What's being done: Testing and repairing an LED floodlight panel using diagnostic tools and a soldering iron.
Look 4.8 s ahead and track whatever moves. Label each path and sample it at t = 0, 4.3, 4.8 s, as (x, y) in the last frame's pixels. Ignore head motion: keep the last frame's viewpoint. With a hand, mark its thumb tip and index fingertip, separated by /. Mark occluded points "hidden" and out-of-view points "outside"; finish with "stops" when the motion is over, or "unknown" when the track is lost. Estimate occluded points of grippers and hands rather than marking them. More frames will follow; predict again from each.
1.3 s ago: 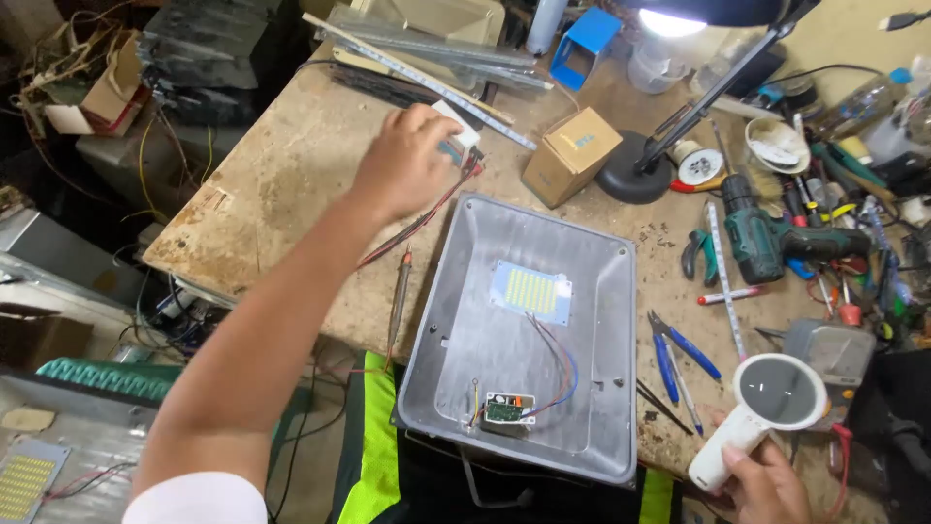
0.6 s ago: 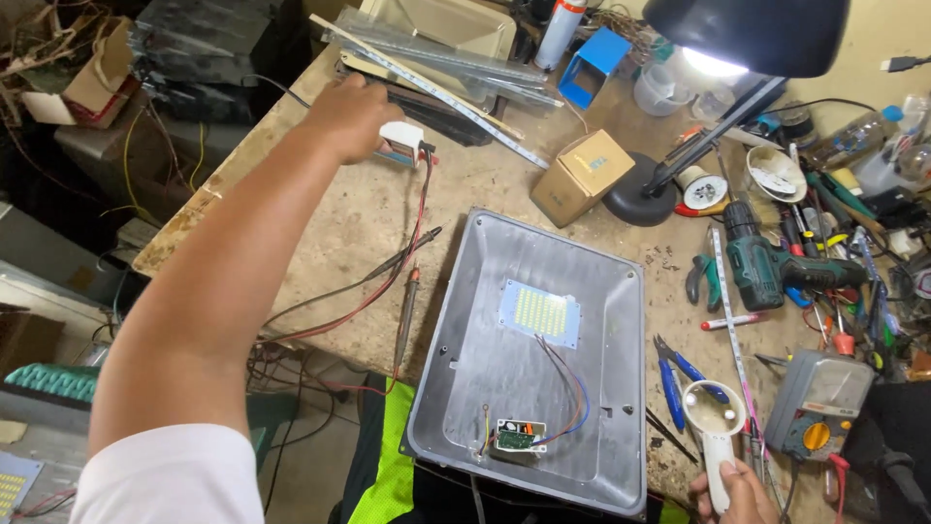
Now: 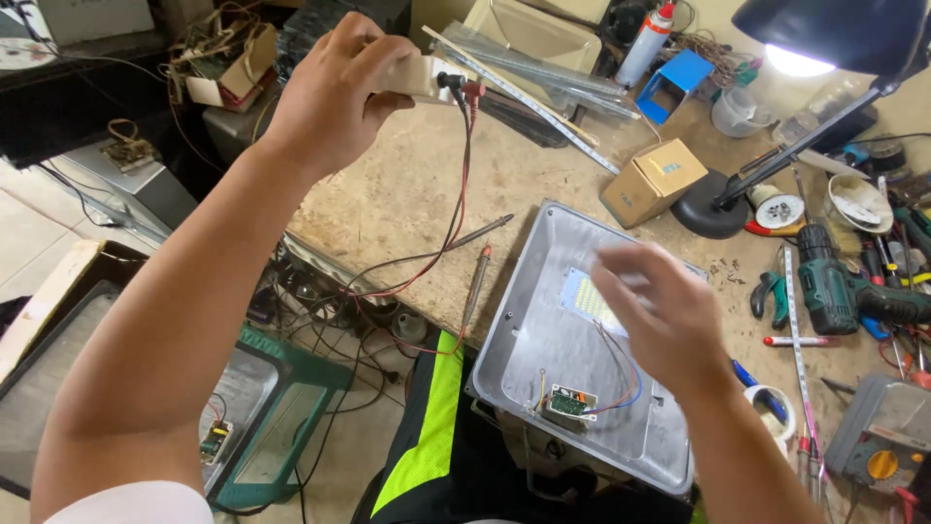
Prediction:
white LED tester box: (413, 79) (419, 71) (452, 148)
left hand: (400, 97)/(405, 51) (406, 79)/(403, 55) (442, 149)/(450, 129)

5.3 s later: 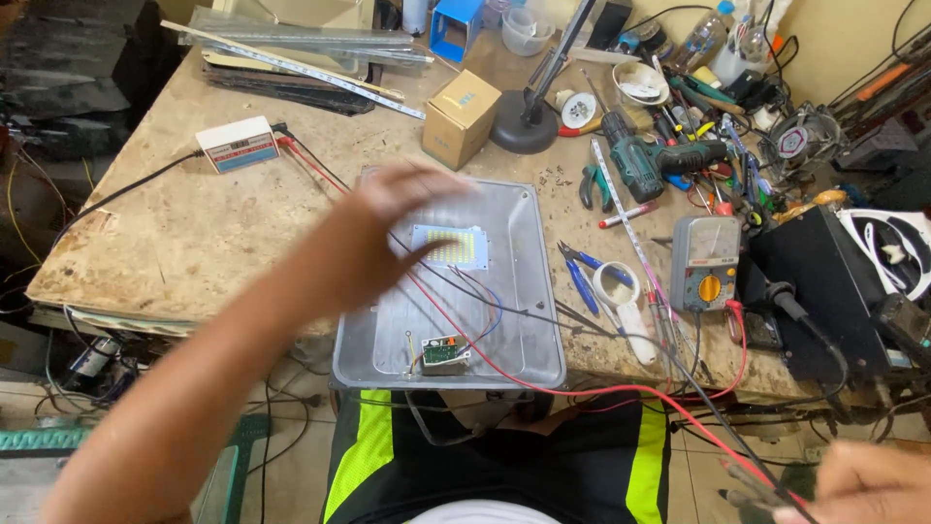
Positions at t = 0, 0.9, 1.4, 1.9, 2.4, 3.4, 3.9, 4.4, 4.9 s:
white LED tester box: (239, 146) (239, 146) (239, 146) (239, 146) (239, 146) (221, 159) (217, 156) (218, 154) (224, 152)
red test probe with lead: (756, 477) (689, 498) (534, 471) (624, 324) (370, 329) (288, 181) (291, 183) (291, 182) (357, 199)
black test probe with lead: (771, 502) (766, 330) (551, 455) (646, 380) (428, 298) (236, 144) (231, 146) (230, 146) (355, 150)
black power cord with plug: (109, 199) (109, 199) (109, 199) (109, 199) (69, 226) hidden hidden (68, 421) outside
left hand: (447, 251)/(459, 189) outside/(348, 480) (382, 439)/(384, 442) outside/(477, 495) (45, 232)/(33, 204) unknown
right hand: (766, 513)/(829, 516) (653, 281)/(508, 213) outside/(645, 509) (701, 259)/(682, 228) (309, 265)/(284, 231) (237, 146)/(232, 130) (227, 138)/(242, 143) (240, 144)/(241, 139) (286, 105)/(254, 87)

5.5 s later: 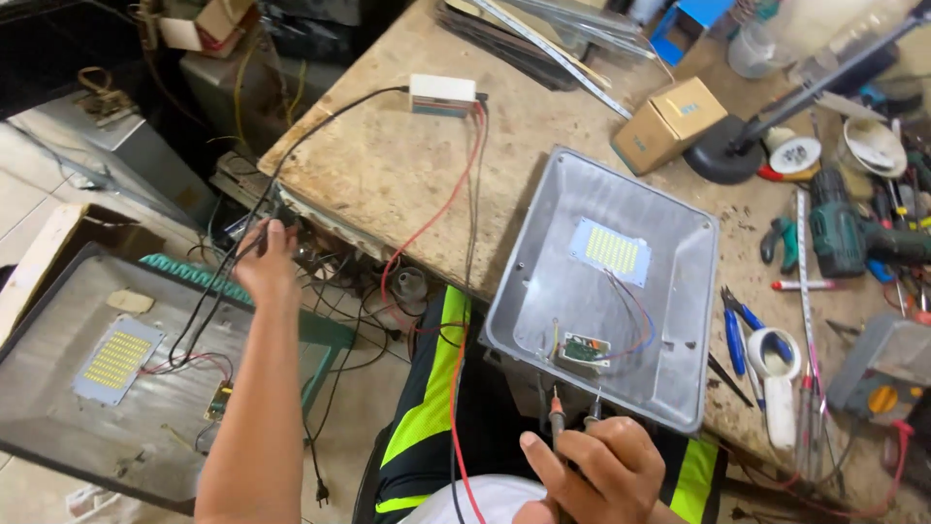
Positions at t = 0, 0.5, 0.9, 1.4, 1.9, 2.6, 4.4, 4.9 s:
red test probe with lead: (557, 429) (682, 395) (662, 350) (638, 360) (661, 355) (396, 278) hidden outside
black test probe with lead: (594, 425) (710, 388) (683, 347) (659, 353) (696, 353) (426, 311) hidden outside
black power cord with plug: (255, 218) (264, 192) (263, 197) (260, 202) (255, 197) stops
left hand: (276, 225)/(274, 223) (286, 219)/(278, 217) (285, 219)/(280, 216) (283, 221)/(283, 218) (494, 395)/(527, 362) (289, 361)/(414, 304) (534, 222)/(585, 207) outside
right hand: (525, 517)/(524, 441) (653, 465)/(656, 387) (642, 394)/(659, 363) (639, 404)/(648, 382) (647, 432)/(661, 392) (303, 218)/(383, 226) unknown

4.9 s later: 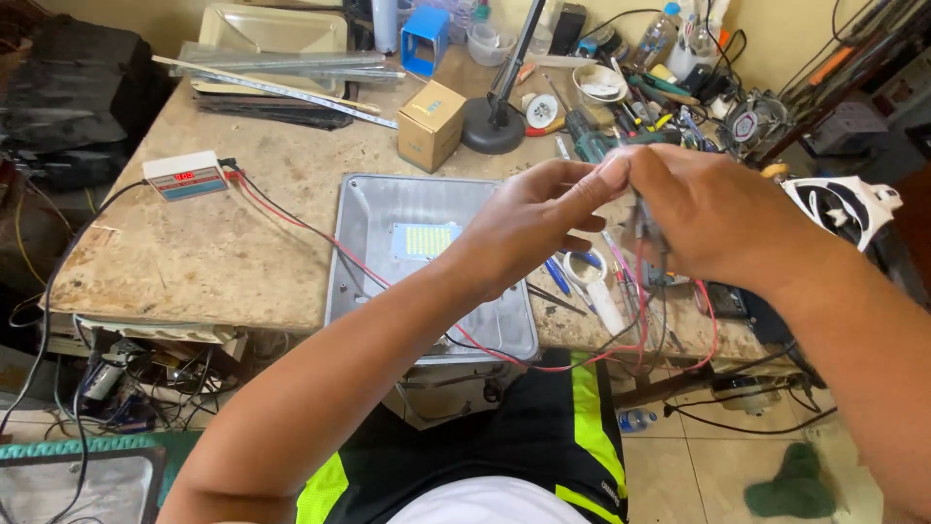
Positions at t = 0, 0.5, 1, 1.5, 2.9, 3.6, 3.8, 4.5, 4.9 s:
red test probe with lead: (640, 226) (613, 92) (665, 118) (548, 266) (502, 312) (336, 235) (366, 239) (392, 232) (386, 231)
black test probe with lead: (659, 240) (576, 143) (342, 201) hidden (511, 278) (569, 315) (530, 261) (486, 237) (485, 247)
left hand: (606, 169)/(610, 186) (601, 228)/(579, 198) (398, 296)/(357, 230) unknown
right hand: (636, 238)/(623, 163) (582, 168)/(489, 152) (652, 170)/(647, 137) (577, 283)/(560, 269) (504, 327)/(485, 292) (545, 301)/(536, 277) (524, 254)/(507, 244) (469, 235)/(466, 225) (466, 243)/(464, 237)

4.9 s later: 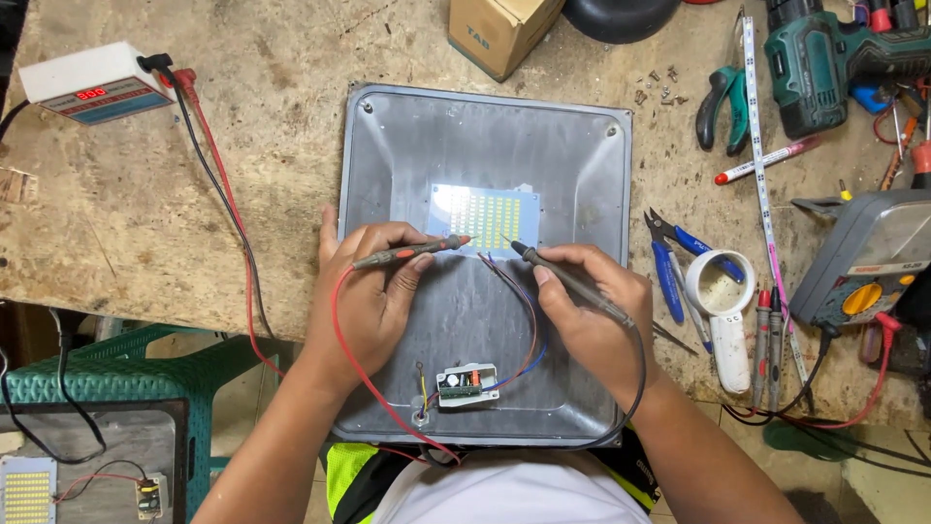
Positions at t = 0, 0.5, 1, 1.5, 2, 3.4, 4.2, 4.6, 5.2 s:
red test probe with lead: (410, 250) (403, 250) (406, 252) (414, 256) (421, 255) (433, 228) (420, 227) (389, 250) (404, 250)
black test probe with lead: (572, 282) (530, 288) (518, 279) (555, 296) (548, 295) (555, 279) (554, 280) (535, 294) (545, 289)
left hand: (430, 256)/(420, 246) (425, 254)/(416, 244) (427, 256)/(418, 244) (435, 260)/(426, 249) (442, 261)/(433, 250) (451, 234)/(445, 225) (439, 233)/(433, 224) (409, 255)/(407, 245) (424, 255)/(419, 244)
right hand: (541, 269)/(539, 255) (518, 275)/(512, 263) (504, 284)/(498, 275) (532, 282)/(534, 258) (521, 281)/(519, 270) (531, 266)/(530, 253) (531, 270)/(527, 256) (507, 286)/(504, 272) (519, 278)/(514, 265)

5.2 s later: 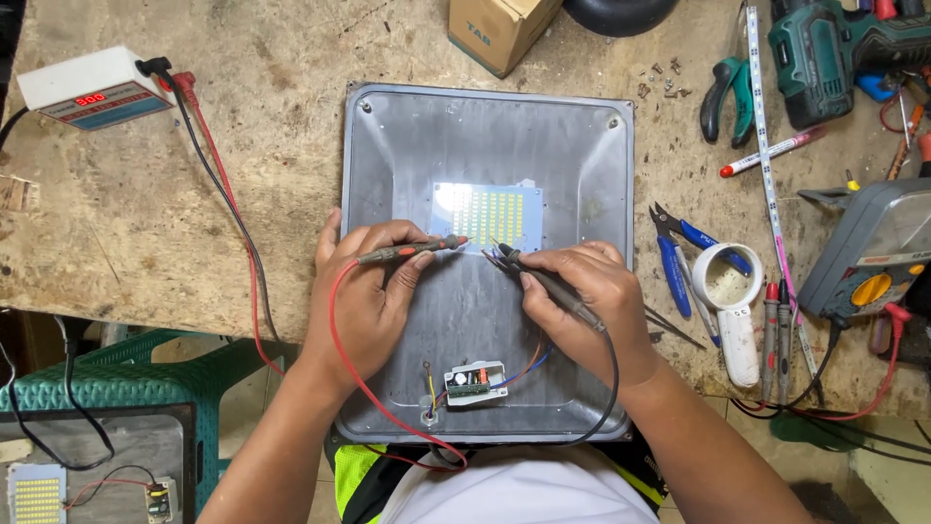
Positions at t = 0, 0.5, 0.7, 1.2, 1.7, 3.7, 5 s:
red test probe with lead: (410, 250) (415, 245) (416, 245) (418, 245) (419, 247) outside (146, 257)
black test probe with lead: (553, 287) (549, 284) (548, 284) (549, 286) (548, 285) (97, 359) (303, 216)
left hand: (430, 255)/(425, 243) (435, 251)/(431, 241) (436, 251)/(431, 240) (437, 250)/(431, 241) (438, 251)/(431, 241) outside (94, 280)/(93, 232)
right hand: (526, 276)/(521, 263) (523, 276)/(518, 262) (523, 276)/(517, 263) (523, 276)/(518, 262) (522, 277)/(517, 263) outside (669, 267)/(695, 261)

